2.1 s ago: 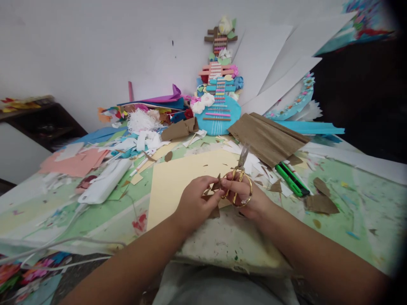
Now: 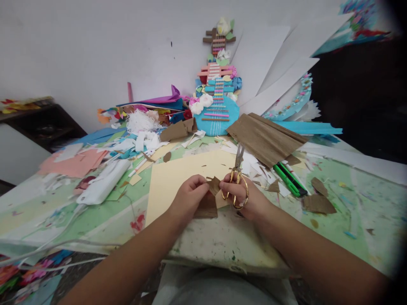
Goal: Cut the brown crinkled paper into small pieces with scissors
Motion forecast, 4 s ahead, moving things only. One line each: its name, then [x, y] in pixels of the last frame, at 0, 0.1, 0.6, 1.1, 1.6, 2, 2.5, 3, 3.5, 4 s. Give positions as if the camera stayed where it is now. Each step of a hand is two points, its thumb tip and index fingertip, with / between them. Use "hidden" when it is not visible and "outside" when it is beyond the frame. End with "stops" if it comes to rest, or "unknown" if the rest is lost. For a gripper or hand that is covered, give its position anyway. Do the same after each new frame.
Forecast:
gold-handled scissors: [237, 173] [237, 172] [231, 173] [238, 171] [226, 180] [218, 183] stops
small brown crinkled paper piece: [214, 185] [213, 184] [213, 186] [215, 188] [193, 171] [194, 170] [202, 174] [199, 175] [203, 177] [200, 174]
left hand: [209, 186]/[208, 189] [210, 185]/[205, 186] [215, 183]/[211, 188] [219, 189]/[215, 186] [195, 171]/[188, 171] [197, 172]/[192, 169] [207, 178]/[204, 174] [204, 178]/[202, 174] [207, 180]/[203, 180] [203, 177]/[206, 174]
right hand: [220, 184]/[225, 183] [220, 184]/[225, 182] [216, 186]/[224, 186] [220, 182]/[228, 180] [215, 185]/[225, 191] [208, 197]/[222, 195] [207, 194]/[218, 191] [206, 197]/[218, 192] [209, 196]/[221, 195] [209, 196]/[221, 197]

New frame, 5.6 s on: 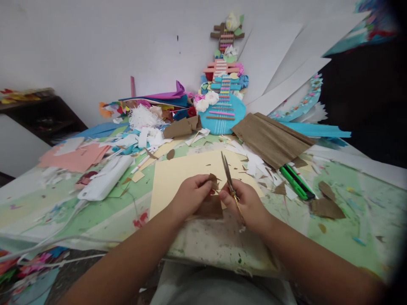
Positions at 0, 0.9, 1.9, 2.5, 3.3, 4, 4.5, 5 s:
gold-handled scissors: [231, 186] [238, 178] [224, 189] [225, 189] [232, 186] [257, 162] [322, 153] [311, 148]
small brown crinkled paper piece: [213, 180] [217, 192] [212, 180] [212, 182] [206, 182] [242, 170] [266, 176] [295, 183]
rectangular brown crinkled paper piece: [210, 208] [210, 208] [210, 208] [210, 208] [210, 208] [210, 208] [211, 207] [213, 184]
left hand: [215, 183]/[221, 184] [226, 199]/[221, 198] [216, 183]/[208, 180] [211, 182]/[213, 182] [207, 179]/[210, 180] [211, 184]/[211, 178] [210, 206]/[204, 204] [207, 182]/[208, 179]
right hand: [218, 192]/[225, 196] [234, 183]/[234, 198] [219, 198]/[231, 200] [218, 202]/[231, 200] [222, 194]/[236, 199] [248, 173]/[250, 172] [307, 169]/[314, 174] [291, 161]/[295, 165]

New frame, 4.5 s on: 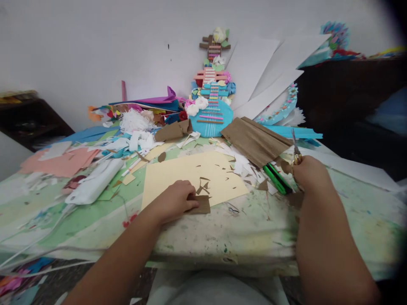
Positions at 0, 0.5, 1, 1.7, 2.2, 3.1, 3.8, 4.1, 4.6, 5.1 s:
gold-handled scissors: [296, 153] [284, 149] [217, 167] stops
small brown crinkled paper piece: [251, 175] [276, 181] [300, 186] stops
rectangular brown crinkled paper piece: [199, 204] [199, 182] [190, 178] [193, 183] [194, 184] [200, 188] [205, 187] [206, 185] [201, 179] [202, 179]
left hand: [199, 204]/[193, 203] [195, 181]/[196, 180] [194, 180]/[194, 182] [202, 185]/[204, 187] [202, 184]/[203, 184] [201, 191]/[203, 195] [206, 193]/[206, 195] [205, 188]/[203, 186] [207, 188]/[203, 177] [202, 183]/[206, 182]
right hand: [285, 167]/[291, 172] [268, 160]/[272, 163] [212, 185]/[202, 169] [202, 185]/[203, 186] [204, 184]/[205, 179] [205, 188]/[207, 185] [209, 187]/[211, 181] [209, 186]/[213, 180] [208, 179]/[215, 176] [209, 181]/[218, 173]

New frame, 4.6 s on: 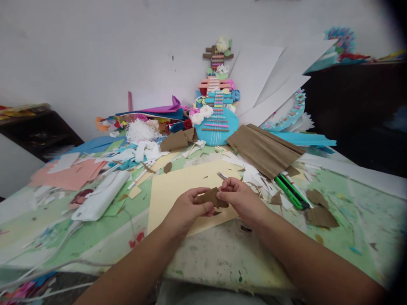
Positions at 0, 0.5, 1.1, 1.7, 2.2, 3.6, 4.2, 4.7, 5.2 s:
gold-handled scissors: [226, 179] [226, 179] [226, 179] [226, 179] [226, 179] [226, 185] [210, 198] [210, 199] [212, 201]
rectangular brown crinkled paper piece: [212, 198] [214, 198] [214, 192] [209, 196] [208, 199] [189, 182] [186, 182] [186, 183] [188, 188]
left hand: [217, 205]/[212, 191] [212, 200]/[215, 196] [224, 205]/[225, 199] [224, 201]/[225, 197] [218, 199]/[220, 197] [195, 184]/[194, 180] [196, 185]/[192, 180] [195, 187]/[191, 182] [199, 192]/[198, 187]
right hand: [218, 195]/[225, 190] [219, 196]/[229, 187] [223, 189]/[234, 181] [219, 194]/[230, 186] [226, 191]/[224, 184] [226, 198]/[232, 198] [205, 226]/[217, 208] [208, 213]/[217, 212] [208, 217]/[221, 212]

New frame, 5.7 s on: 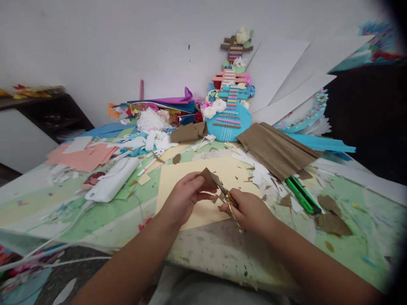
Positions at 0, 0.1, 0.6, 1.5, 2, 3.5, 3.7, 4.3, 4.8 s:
gold-handled scissors: [225, 193] [225, 193] [225, 194] [225, 195] [223, 195] [239, 185] [239, 185] [243, 189] [252, 178]
rectangular brown crinkled paper piece: [208, 180] [207, 180] [210, 182] [212, 184] [210, 185] [222, 202] [223, 201] [231, 206] [222, 189]
left hand: [204, 178]/[210, 177] [199, 173]/[205, 175] [204, 177]/[208, 178] [208, 179]/[211, 181] [206, 180]/[208, 181] [221, 196]/[225, 198] [222, 196]/[226, 202] [229, 203]/[228, 215] [223, 190]/[219, 198]
right hand: [219, 205]/[231, 207] [219, 204]/[230, 207] [219, 205]/[230, 208] [219, 208]/[229, 208] [216, 208]/[227, 208] [222, 207]/[233, 198] [223, 210]/[233, 199] [233, 207]/[235, 199] [232, 187]/[241, 187]

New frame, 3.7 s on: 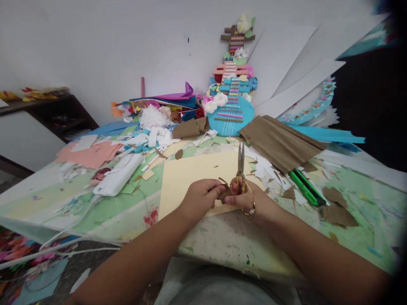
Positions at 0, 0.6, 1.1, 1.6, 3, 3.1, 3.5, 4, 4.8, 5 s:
gold-handled scissors: [240, 177] [245, 181] [254, 170] [248, 174] [252, 173] [251, 173] [253, 171] [235, 186] [233, 191] [233, 190]
rectangular brown crinkled paper piece: [225, 193] [233, 198] [224, 182] [227, 194] [232, 197] [231, 198] [228, 196] [206, 169] [214, 176] [213, 176]
left hand: [224, 188]/[228, 194] [231, 194]/[230, 206] [225, 182]/[221, 190] [229, 185]/[229, 191] [230, 191]/[233, 190] [229, 192]/[232, 191] [225, 187]/[225, 189] [200, 162]/[199, 161] [207, 169]/[206, 168] [207, 169]/[205, 168]
right hand: [225, 201]/[235, 191] [235, 199]/[237, 190] [234, 179]/[243, 179] [231, 191]/[239, 186] [233, 188]/[239, 184] [232, 189]/[238, 185] [236, 182]/[244, 184] [226, 197]/[240, 199] [226, 204]/[237, 207] [226, 202]/[240, 208]

